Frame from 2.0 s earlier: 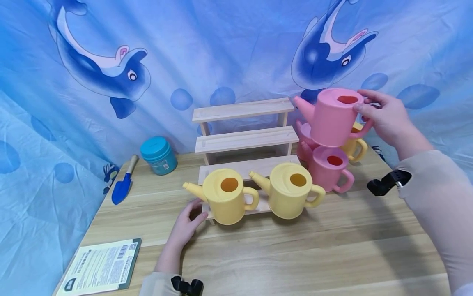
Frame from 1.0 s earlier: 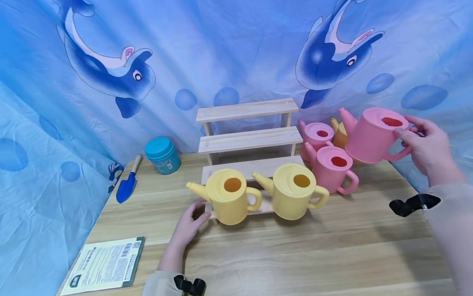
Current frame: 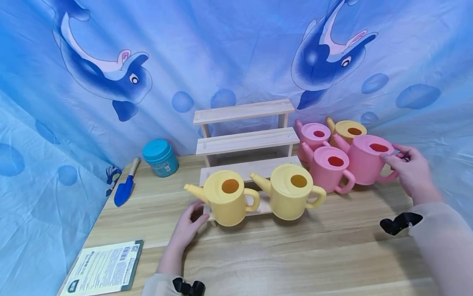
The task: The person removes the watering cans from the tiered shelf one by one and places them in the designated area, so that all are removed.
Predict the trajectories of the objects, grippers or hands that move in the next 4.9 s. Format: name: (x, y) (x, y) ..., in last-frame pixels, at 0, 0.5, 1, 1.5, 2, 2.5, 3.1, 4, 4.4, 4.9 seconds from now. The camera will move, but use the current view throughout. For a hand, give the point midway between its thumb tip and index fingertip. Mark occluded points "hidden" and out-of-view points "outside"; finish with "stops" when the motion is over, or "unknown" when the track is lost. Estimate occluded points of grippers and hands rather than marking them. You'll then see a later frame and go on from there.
yellow watering can: (290, 192) (290, 192) (290, 192) (290, 192) (290, 192) (290, 192) (290, 192) (289, 192) (290, 191) (303, 191)
right hand: (388, 149) (385, 159) (386, 159) (383, 137) (332, 140) (306, 153) (294, 172) (289, 179) (290, 180) (303, 178)

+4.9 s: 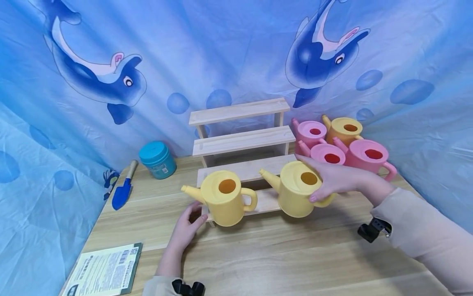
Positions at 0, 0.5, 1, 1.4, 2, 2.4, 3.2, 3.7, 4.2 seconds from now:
yellow watering can: (299, 189) (315, 188) (331, 185) (338, 189) (342, 193) (337, 195) stops
right hand: (299, 176) (317, 176) (333, 172) (341, 175) (342, 182) (341, 185) (338, 173) (294, 166) (251, 173)

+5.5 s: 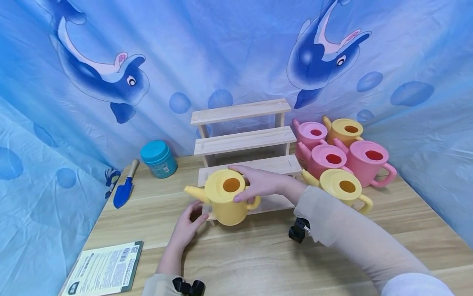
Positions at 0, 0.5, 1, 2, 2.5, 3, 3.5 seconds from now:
yellow watering can: (227, 197) (242, 195) (256, 193) (267, 189) (283, 174) (310, 161) (346, 149)
right hand: (227, 182) (243, 181) (259, 178) (268, 174) (289, 159) (321, 144) (363, 132)

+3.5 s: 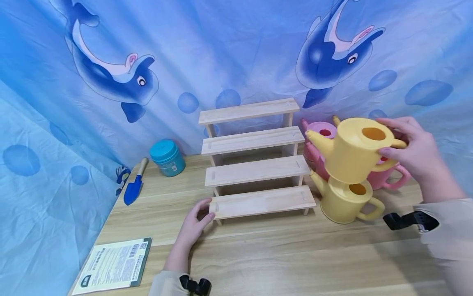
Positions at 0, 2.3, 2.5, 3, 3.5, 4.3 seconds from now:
yellow watering can: (356, 150) (414, 184) (412, 187) (405, 189) (399, 195) hidden
right hand: (375, 133) (445, 167) (442, 170) (431, 176) (423, 181) unknown

